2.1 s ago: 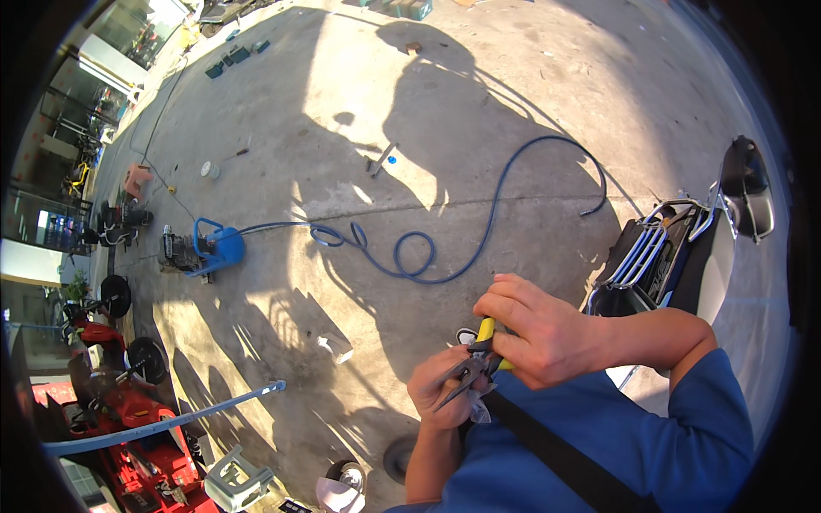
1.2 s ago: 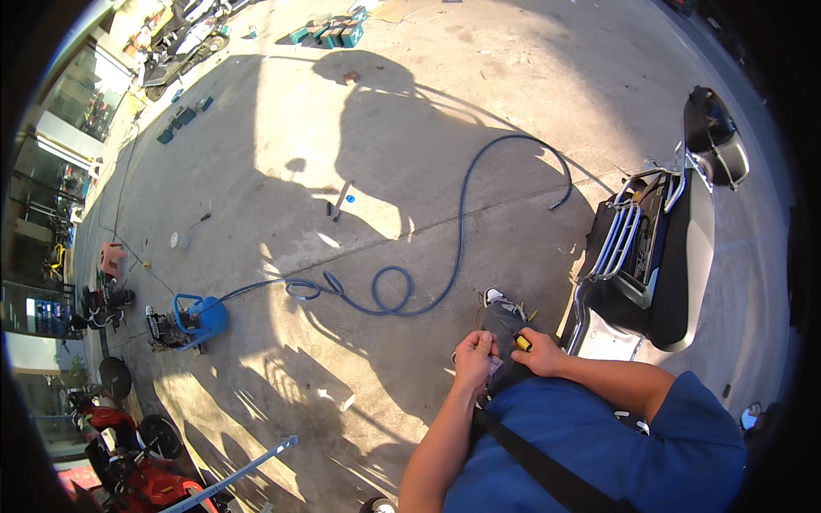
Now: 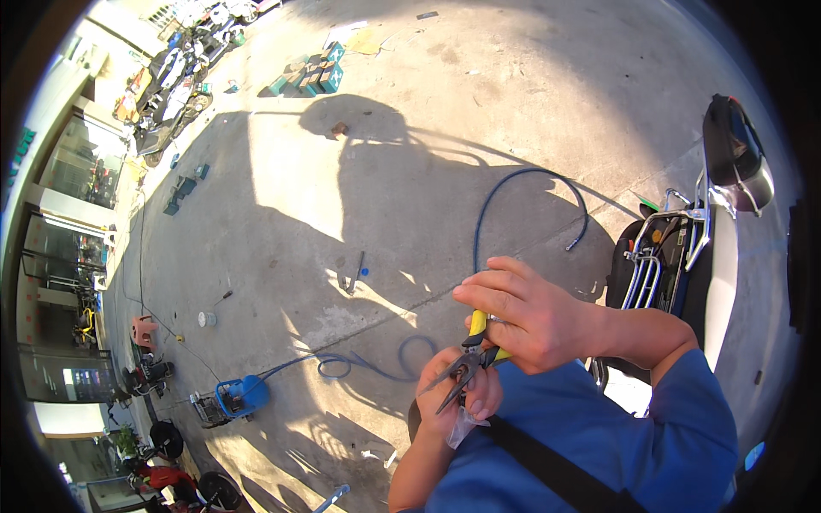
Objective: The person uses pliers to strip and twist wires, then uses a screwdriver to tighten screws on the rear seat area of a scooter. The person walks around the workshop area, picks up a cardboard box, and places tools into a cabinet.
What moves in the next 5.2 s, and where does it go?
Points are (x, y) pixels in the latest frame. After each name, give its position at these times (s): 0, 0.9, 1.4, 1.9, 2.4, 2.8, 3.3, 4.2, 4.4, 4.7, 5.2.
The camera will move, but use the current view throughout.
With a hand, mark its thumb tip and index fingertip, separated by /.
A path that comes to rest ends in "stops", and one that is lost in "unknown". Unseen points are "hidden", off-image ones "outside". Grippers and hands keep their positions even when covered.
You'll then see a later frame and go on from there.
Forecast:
yellow-handled needle-nose pliers: (471, 358) (354, 97) (369, 30) outside (457, 27) (455, 7) outside outside outside outside outside
small clear plastic bag of screws: (462, 427) (327, 118) (346, 37) outside (446, 28) (445, 9) outside outside outside outside outside
left hand: (443, 368)/(462, 385) (332, 97)/(341, 104) (352, 29)/(361, 34) outside (452, 21)/(453, 22) (453, 3)/(454, 7) outside outside outside outside outside
right hand: (495, 340)/(490, 320) (377, 93)/(381, 78) (383, 30)/(387, 19) outside (444, 29)/(456, 30) (443, 7)/(456, 10) outside outside outside outside outside

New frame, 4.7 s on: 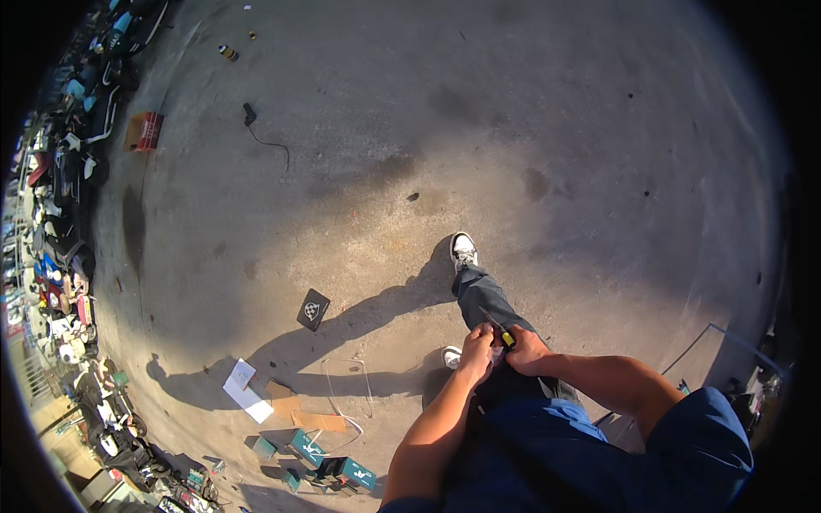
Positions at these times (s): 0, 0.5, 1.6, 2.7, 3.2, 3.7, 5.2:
yellow-handled needle-nose pliers: (503, 335) (463, 214) outside outside outside outside hidden
small clear plastic bag of screws: (495, 355) (460, 273) outside outside outside hidden outside
left hand: (489, 323)/(494, 331) (432, 205)/(454, 218) outside outside outside outside outside
right hand: (510, 352)/(510, 338) (489, 234)/(481, 201) outside outside outside outside unknown

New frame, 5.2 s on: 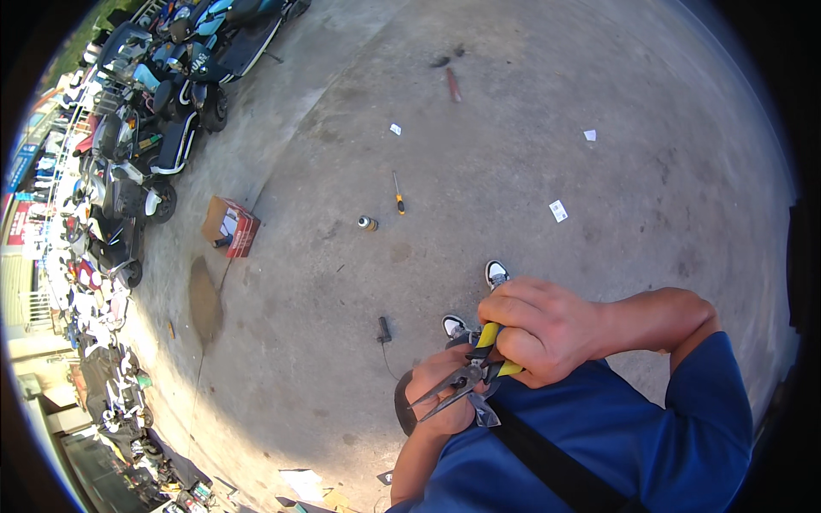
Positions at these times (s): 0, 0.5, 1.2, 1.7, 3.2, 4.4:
yellow-handled needle-nose pliers: (477, 368) (465, 357) (454, 358) (455, 357) (455, 373) (467, 373)
small clear plastic bag of screws: (485, 412) (479, 405) (465, 395) (462, 393) (467, 401) (470, 407)
left hand: (469, 370)/(458, 366) (457, 361)/(468, 372) (448, 357)/(435, 355) (460, 365)/(431, 368) (441, 369)/(434, 374) (446, 368)/(440, 376)
right hand: (502, 358)/(500, 336) (487, 341)/(476, 322) (484, 347)/(480, 318) (494, 341)/(494, 315) (490, 352)/(486, 329) (502, 343)/(474, 325)

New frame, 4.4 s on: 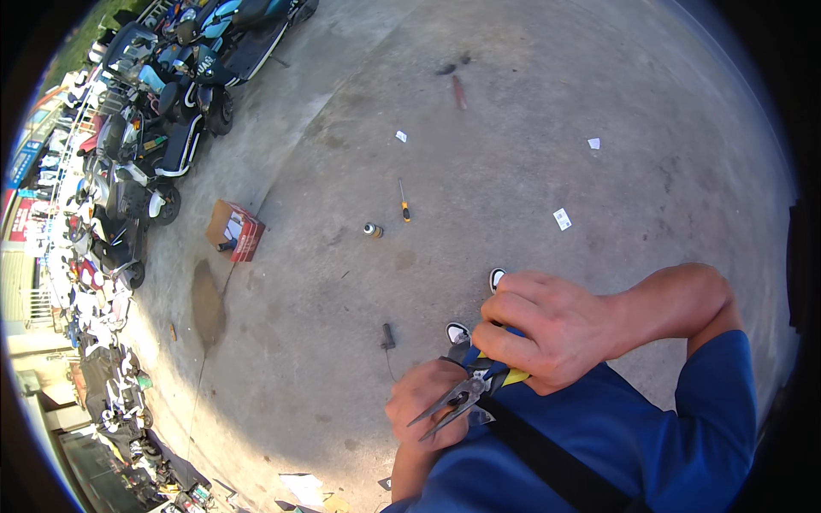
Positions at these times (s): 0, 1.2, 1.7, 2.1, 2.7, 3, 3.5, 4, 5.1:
yellow-handled needle-nose pliers: (478, 382) (474, 376) (481, 358) (491, 306) (511, 306) (520, 296) (527, 272) (536, 282) (456, 188)
small clear plastic bag of screws: (481, 416) (478, 412) (482, 397) (496, 376) (518, 369) (534, 350) (536, 355) (544, 355) (395, 281)
left hand: (458, 378)/(452, 385) (475, 378)/(448, 385) (479, 363)/(455, 368) (471, 336)/(465, 339) (534, 319)/(499, 322) (516, 305)/(519, 312) (470, 283)/(518, 317) (499, 290)/(524, 319) (380, 261)/(378, 258)
right hand: (512, 353)/(486, 336) (511, 355)/(518, 335) (518, 343)/(534, 323) (526, 300)/(526, 279) (535, 280)/(538, 257) (552, 271)/(553, 247) (551, 243)/(554, 222) (570, 256)/(570, 232) (443, 198)/(440, 189)

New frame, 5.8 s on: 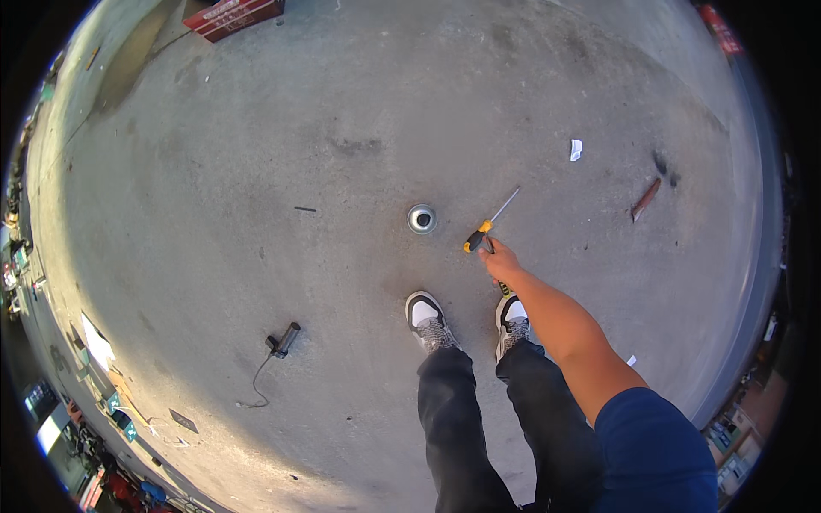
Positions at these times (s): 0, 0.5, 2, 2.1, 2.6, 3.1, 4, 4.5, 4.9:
yellow-handled needle-nose pliers: (499, 274) (536, 284) outside outside outside outside outside outside outside
yellow and black screwdriver: (485, 228) (523, 281) outside outside outside outside outside outside outside
right hand: (481, 249)/(485, 240) (514, 266)/(513, 259) outside outside outside outside outside outside outside

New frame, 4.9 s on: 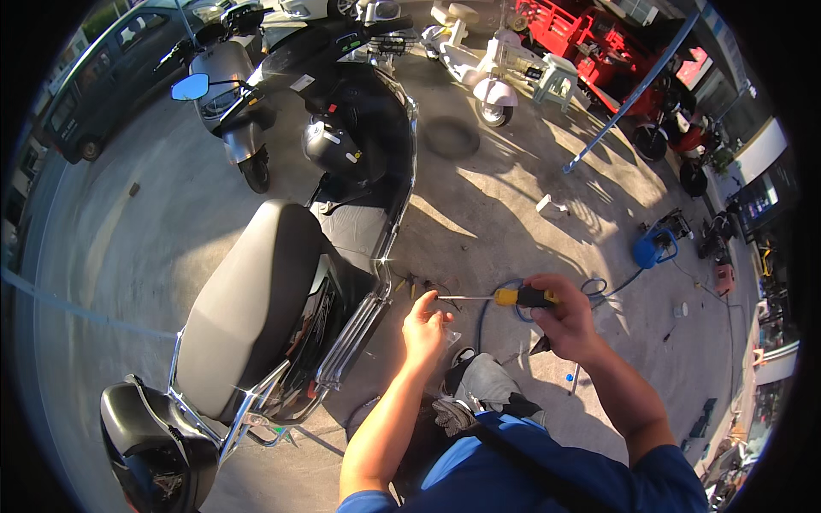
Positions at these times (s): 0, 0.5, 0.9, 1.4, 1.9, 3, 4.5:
yellow-handled needle-nose pliers: (543, 344) (412, 206) (355, 171) (337, 220) (336, 221) (370, 216) (379, 225)
small clear plastic bag of screws: (450, 337) (398, 264) (373, 254) hidden hidden (380, 231) (385, 240)
yellow and black screwdriver: (505, 296) (382, 191) (333, 204) hidden hidden hidden hidden
left hand: (439, 310)/(435, 291) (386, 247)/(370, 240) (360, 244)/(346, 246) (341, 248)/(334, 252) (356, 249)/(354, 252) (364, 224)/(368, 227) (370, 231)/(376, 235)
right hand: (534, 313)/(532, 284) (402, 192)/(383, 183) (346, 207)/(330, 202) (328, 218)/(316, 218) (324, 222)/(315, 221) (311, 225)/(308, 223) (307, 224)/(304, 223)

